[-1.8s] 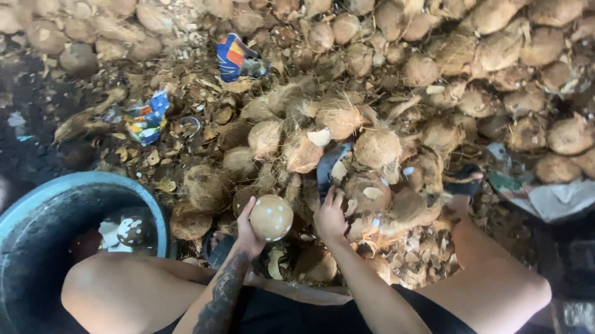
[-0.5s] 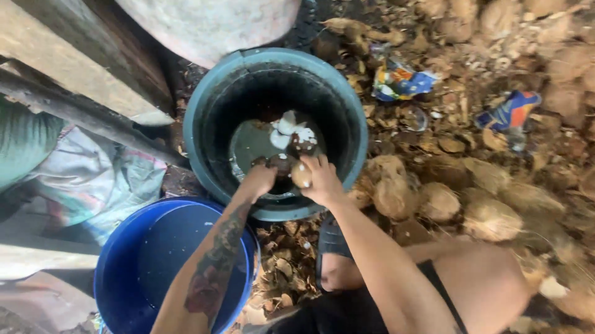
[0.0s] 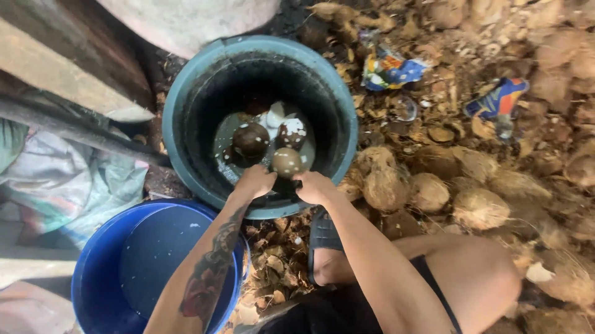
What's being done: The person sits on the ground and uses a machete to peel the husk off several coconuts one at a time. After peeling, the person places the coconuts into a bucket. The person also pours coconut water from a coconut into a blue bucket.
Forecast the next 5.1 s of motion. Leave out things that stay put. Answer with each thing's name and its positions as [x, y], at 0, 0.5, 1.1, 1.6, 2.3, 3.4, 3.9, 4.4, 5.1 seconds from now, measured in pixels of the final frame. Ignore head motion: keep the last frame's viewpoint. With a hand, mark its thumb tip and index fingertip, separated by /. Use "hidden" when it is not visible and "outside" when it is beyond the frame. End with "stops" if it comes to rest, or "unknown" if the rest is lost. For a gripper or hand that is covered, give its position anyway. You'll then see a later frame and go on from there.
round brown coconut: hidden hidden [376, 317] [369, 310] [488, 333] outside outside outside outside
left hand: [280, 177]/[269, 180] [472, 146]/[496, 144] [426, 307]/[413, 290] [410, 278]/[402, 266] outside/[511, 311] outside/[489, 327] outside outside outside/[504, 332]
right hand: [301, 192]/[296, 184] [565, 165]/[561, 162] outside/[389, 325] outside/[386, 302] outside outside outside outside outside

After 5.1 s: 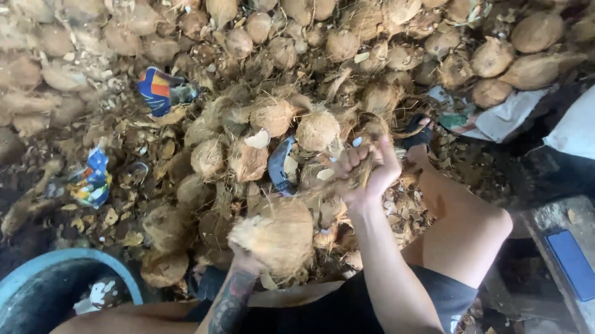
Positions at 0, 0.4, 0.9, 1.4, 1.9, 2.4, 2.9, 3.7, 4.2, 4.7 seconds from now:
curved machete: [278, 170] [278, 170] [278, 170] [278, 170] [278, 170] [278, 170] [279, 179] [297, 295] [314, 296] [264, 234]
round brown coconut: [277, 238] [264, 225] [274, 211] [296, 231] [242, 220] [223, 218] [233, 218] [230, 226] [237, 225] [237, 223]
tuft of coconut husk: [358, 172] [430, 143] hidden hidden hidden hidden hidden hidden hidden hidden
tuft of coconut husk: hidden hidden [303, 202] [311, 180] [430, 122] hidden hidden hidden hidden hidden
left hand: [256, 227]/[271, 198] [235, 220]/[251, 198] [263, 203]/[262, 191] [288, 230]/[302, 197] [223, 213]/[243, 208] [197, 211]/[216, 205] [204, 211]/[224, 199] [208, 221]/[225, 210] [222, 218]/[231, 211] [214, 220]/[234, 205]
right hand: [386, 133]/[372, 153] [468, 117]/[430, 117] [327, 150]/[312, 188] [358, 121]/[344, 160] [443, 121]/[457, 115] [355, 149]/[362, 141] [293, 219]/[299, 204] [286, 282]/[288, 286] [293, 279]/[295, 291] [269, 265]/[277, 263]

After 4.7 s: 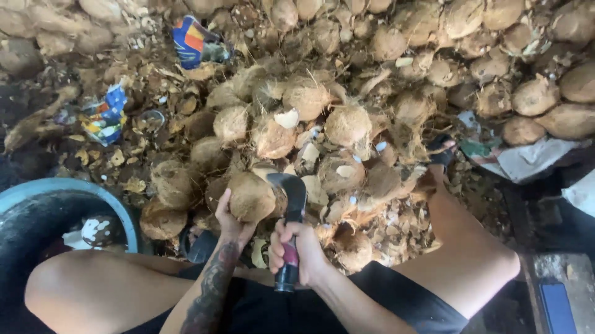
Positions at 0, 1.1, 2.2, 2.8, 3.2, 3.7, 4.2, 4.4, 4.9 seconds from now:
curved machete: [294, 213] [304, 253] [302, 252] [299, 236] [320, 267] [403, 327] [301, 236] [297, 236] [370, 315]
round brown coconut: [250, 196] [245, 200] [246, 198] [249, 204] [251, 198] [248, 206] [261, 205] [255, 206] [248, 211]
left hand: [229, 188]/[249, 178] [218, 185]/[247, 181] [223, 186]/[244, 181] [226, 191]/[248, 185] [232, 191]/[248, 182] [227, 190]/[248, 189] [246, 191]/[261, 189] [235, 193]/[255, 186] [233, 189]/[247, 193]
right hand: [280, 244]/[288, 244] [300, 267]/[302, 265] [298, 265]/[298, 262] [300, 266]/[306, 275] [281, 232]/[281, 240] [313, 277]/[316, 277] [305, 280]/[319, 266] [306, 273]/[308, 273] [311, 266]/[314, 274]

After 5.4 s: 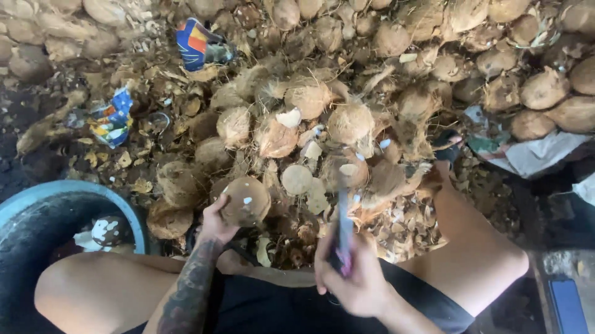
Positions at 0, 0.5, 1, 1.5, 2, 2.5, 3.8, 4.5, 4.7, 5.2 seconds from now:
curved machete: [343, 223] [298, 224] [310, 233] [288, 228] [361, 312] [335, 210] [394, 301] [299, 244] [318, 220] [314, 231]
round brown coconut: [245, 201] [242, 190] [251, 191] [250, 200] [255, 209] [254, 193] [248, 209] [252, 205] [247, 200] [257, 208]
left hand: [225, 194]/[242, 190] [208, 197]/[240, 172] [229, 194]/[244, 177] [242, 194]/[247, 182] [243, 192]/[251, 195] [226, 192]/[252, 180] [241, 189]/[247, 189] [237, 193]/[246, 188] [223, 189]/[245, 186] [237, 196]/[254, 189]
right hand: [316, 261]/[319, 264] [302, 257]/[305, 263] [299, 254]/[300, 245] [305, 261]/[305, 265] [323, 268]/[316, 270] [307, 269]/[313, 265] [317, 271]/[328, 292] [305, 268]/[307, 269] [313, 257]/[315, 269] [309, 267]/[313, 269]

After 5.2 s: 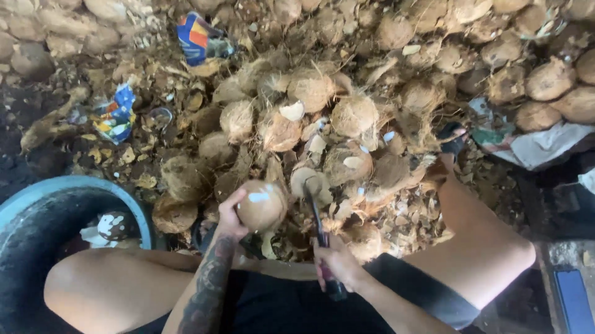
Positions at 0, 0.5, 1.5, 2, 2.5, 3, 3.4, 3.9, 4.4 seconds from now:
curved machete: [318, 227] [301, 241] [284, 227] [302, 240] [403, 298] [323, 209] [313, 203] [302, 159] [302, 154]
round brown coconut: [260, 205] [256, 210] [251, 198] [254, 196] [256, 203] [247, 200] [248, 201] [255, 207] [157, 141]
left hand: [241, 193]/[257, 187] [238, 189]/[254, 185] [238, 180]/[250, 184] [234, 181]/[248, 181] [241, 184]/[252, 186] [225, 182]/[244, 182] [223, 181]/[249, 180] [235, 184]/[251, 188] [70, 183]/[129, 144]
right hand: [313, 262]/[317, 265] [309, 269]/[313, 276] [299, 259]/[306, 268] [302, 266]/[308, 269] [308, 266]/[323, 272] [310, 251]/[316, 257] [319, 242]/[316, 235] [305, 191]/[314, 171] [145, 178]/[156, 112]

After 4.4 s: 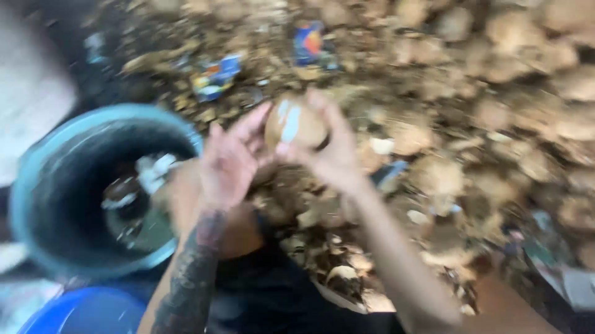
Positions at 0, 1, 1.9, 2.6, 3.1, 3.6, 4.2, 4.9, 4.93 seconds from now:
round brown coconut: [297, 125] [193, 210] hidden hidden hidden hidden hidden hidden hidden
hairy brown coconut: [408, 300] [408, 300] [408, 300] [381, 294] [375, 232] [354, 220] [356, 225] [315, 197] [313, 198]
tuft of coconut husk: hidden hidden hidden hidden hidden hidden [369, 229] [477, 216] [475, 216]
left hand: [220, 128]/[266, 115] [171, 237]/[171, 245] [386, 179]/[393, 167] [347, 215]/[343, 209] [355, 198]/[357, 200] [335, 178]/[335, 200] [348, 233]/[356, 204] [296, 172]/[313, 177] [292, 171]/[312, 177]
right hand: [274, 151]/[306, 100] [205, 213]/[194, 199] [466, 190]/[463, 205] [364, 301]/[384, 269] [391, 229]/[392, 208] [367, 198]/[359, 231] [397, 182]/[395, 214] [462, 229]/[489, 214] [457, 227]/[487, 212]

